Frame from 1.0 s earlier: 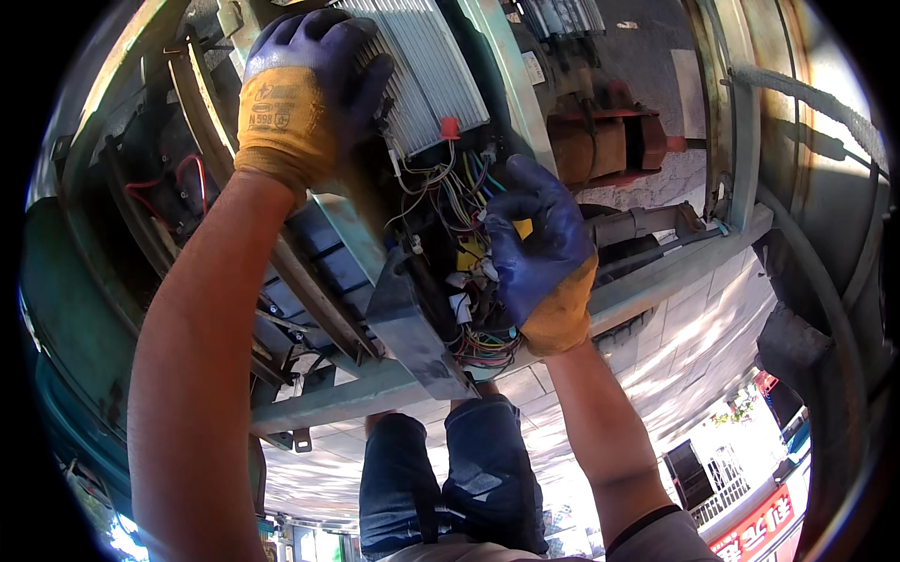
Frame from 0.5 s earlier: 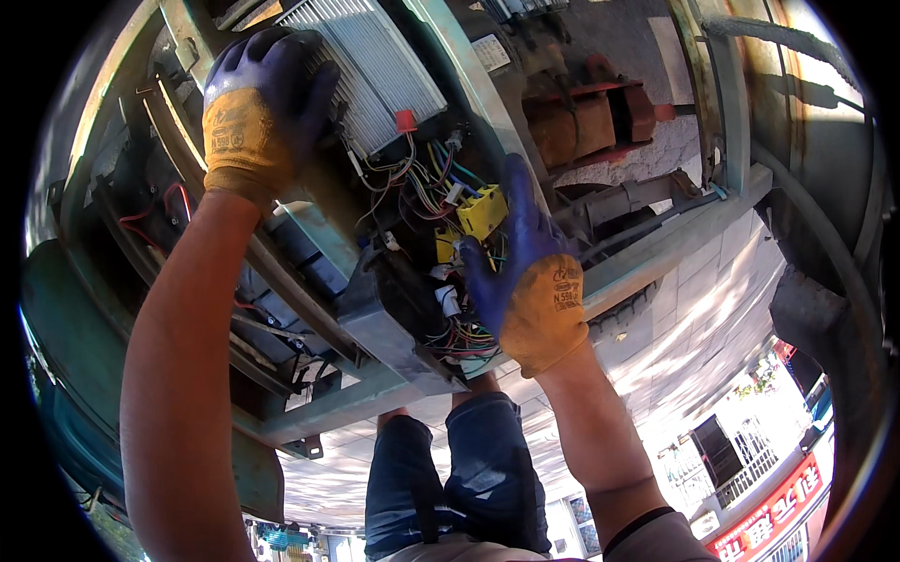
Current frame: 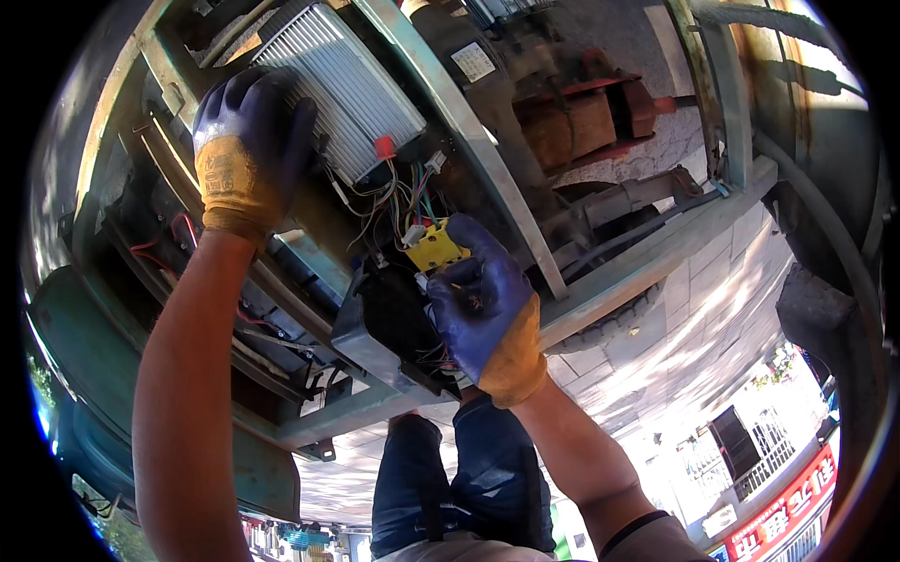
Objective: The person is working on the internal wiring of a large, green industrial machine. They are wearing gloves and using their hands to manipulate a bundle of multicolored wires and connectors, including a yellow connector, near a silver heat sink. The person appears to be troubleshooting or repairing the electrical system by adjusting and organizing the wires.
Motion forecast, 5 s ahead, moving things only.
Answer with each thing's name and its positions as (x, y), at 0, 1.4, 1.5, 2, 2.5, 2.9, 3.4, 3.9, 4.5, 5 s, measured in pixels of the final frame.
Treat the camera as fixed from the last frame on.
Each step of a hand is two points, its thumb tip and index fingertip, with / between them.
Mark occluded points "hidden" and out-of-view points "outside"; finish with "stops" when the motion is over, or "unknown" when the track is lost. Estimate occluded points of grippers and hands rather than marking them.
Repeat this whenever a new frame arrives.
yellow connector block: (436, 246) (412, 249) (411, 248) (419, 250) (434, 247) (451, 238) (447, 235) stops
bundle of multicolored wires: (415, 246) (410, 250) (412, 249) (425, 264) (432, 263) (442, 259) (432, 261) (437, 270) (444, 269) (448, 267)
left hand: (303, 107)/(285, 77) (291, 111)/(280, 77) (292, 111)/(282, 77) (294, 114)/(276, 84) (302, 106)/(288, 75) (306, 100)/(290, 71) (308, 99)/(287, 70) (410, 189)/(408, 143) (424, 195)/(427, 167) (430, 172)/(436, 152)
right hand: (438, 287)/(456, 223) (440, 305)/(451, 254) (435, 307)/(441, 259) (460, 256)/(448, 208) (450, 256)/(438, 238) (466, 251)/(456, 212) (470, 225)/(482, 154) (455, 221)/(475, 144) (505, 219)/(533, 160) (485, 226)/(501, 171)

